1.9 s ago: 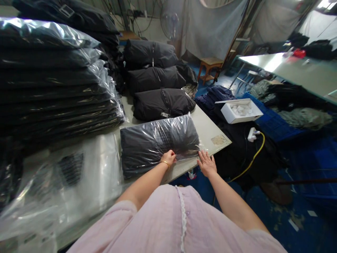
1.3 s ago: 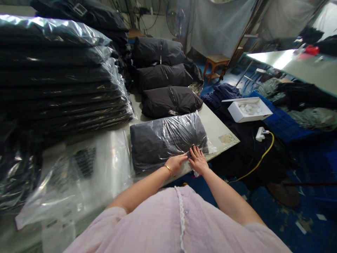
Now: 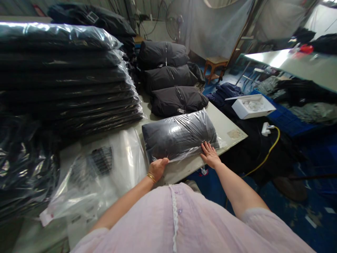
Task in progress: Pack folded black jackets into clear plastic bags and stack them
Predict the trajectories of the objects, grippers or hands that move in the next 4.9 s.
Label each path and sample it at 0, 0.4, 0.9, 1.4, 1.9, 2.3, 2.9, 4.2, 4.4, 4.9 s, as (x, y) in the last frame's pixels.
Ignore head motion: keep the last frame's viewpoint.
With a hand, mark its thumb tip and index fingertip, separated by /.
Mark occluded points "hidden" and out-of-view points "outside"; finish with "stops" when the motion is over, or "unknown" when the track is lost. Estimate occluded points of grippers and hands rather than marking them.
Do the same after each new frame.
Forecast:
left hand: (166, 162)/(168, 163) (165, 159)/(165, 161) (159, 156)/(158, 159) (161, 159)/(161, 162) (162, 160)/(161, 164) (171, 167)/(167, 164) (167, 159)/(166, 161) (164, 157)/(162, 159) stops

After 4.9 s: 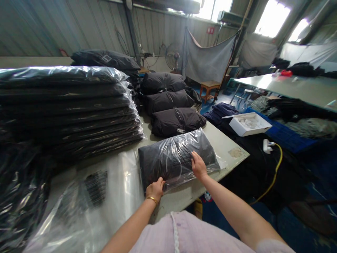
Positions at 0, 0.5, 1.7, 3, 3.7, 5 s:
left hand: (164, 181)/(163, 185) (164, 180)/(162, 184) (169, 187)/(169, 191) (152, 192)/(150, 197) stops
right hand: (191, 160)/(189, 153) (196, 183)/(192, 171) (189, 184)/(188, 171) (190, 182)/(188, 171) (177, 169)/(179, 169) (189, 192)/(182, 181)

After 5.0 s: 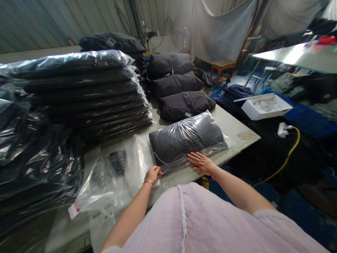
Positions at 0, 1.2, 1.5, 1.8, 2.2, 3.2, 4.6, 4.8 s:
left hand: (162, 167)/(160, 171) (156, 171)/(155, 173) (161, 164)/(161, 159) (159, 162)/(159, 162) (161, 165)/(163, 162) (139, 160)/(137, 162) (165, 166)/(162, 157) (175, 166)/(174, 156)
right hand: (194, 168)/(188, 158) (183, 175)/(175, 164) unknown

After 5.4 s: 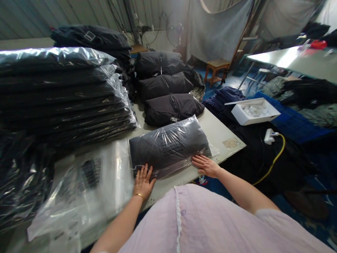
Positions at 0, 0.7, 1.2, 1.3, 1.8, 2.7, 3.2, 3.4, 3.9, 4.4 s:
black jacket in clear plastic bag: (170, 147) (170, 147) (170, 147) (170, 148) (171, 146) (169, 139) (177, 159) (175, 159) (177, 157) (177, 156)
right hand: (199, 171)/(193, 161) (207, 162)/(204, 153) (206, 157)/(205, 149) (204, 156)/(204, 149) (205, 156)/(202, 149) (216, 110)/(212, 109) (205, 126)/(202, 121) (195, 138)/(192, 132) unknown

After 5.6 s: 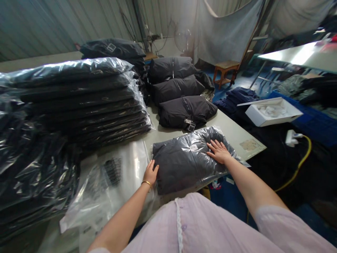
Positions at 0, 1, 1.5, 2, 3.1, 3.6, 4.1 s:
black jacket in clear plastic bag: (191, 160) (193, 158) (194, 158) (196, 158) outside hidden outside
left hand: (157, 165)/(156, 160) (165, 173)/(158, 165) (162, 173)/(160, 177) (171, 172)/(163, 168) outside unknown
right hand: (207, 153)/(207, 144) (219, 150)/(222, 143) (219, 150)/(222, 144) (225, 151)/(232, 144) (69, 165)/(75, 144) outside outside

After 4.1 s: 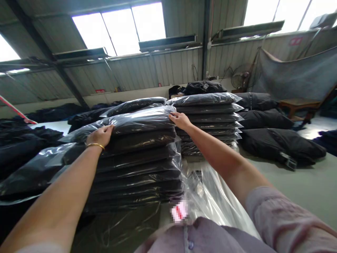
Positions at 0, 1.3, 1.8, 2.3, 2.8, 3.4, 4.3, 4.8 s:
black jacket in clear plastic bag: (132, 126) (125, 114) (125, 114) (125, 114) (125, 114) (125, 114) hidden hidden
folded black jacket with hang tag: (281, 144) (281, 144) (281, 144) (281, 144) (281, 144) (281, 144) (276, 137) (273, 141)
left hand: (115, 126)/(112, 127) (213, 187)/(215, 175) (253, 206)/(248, 188) (261, 213)/(255, 195) (262, 212)/(257, 197) (262, 183)/(255, 181) (254, 139)/(241, 138) (252, 142)/(248, 144)
right hand: (168, 116)/(170, 114) (230, 174)/(229, 171) (286, 200)/(281, 192) (321, 218)/(306, 199) (320, 216)/(305, 198) (321, 193)/(307, 183) (318, 140)/(322, 137) (304, 142)/(304, 140)

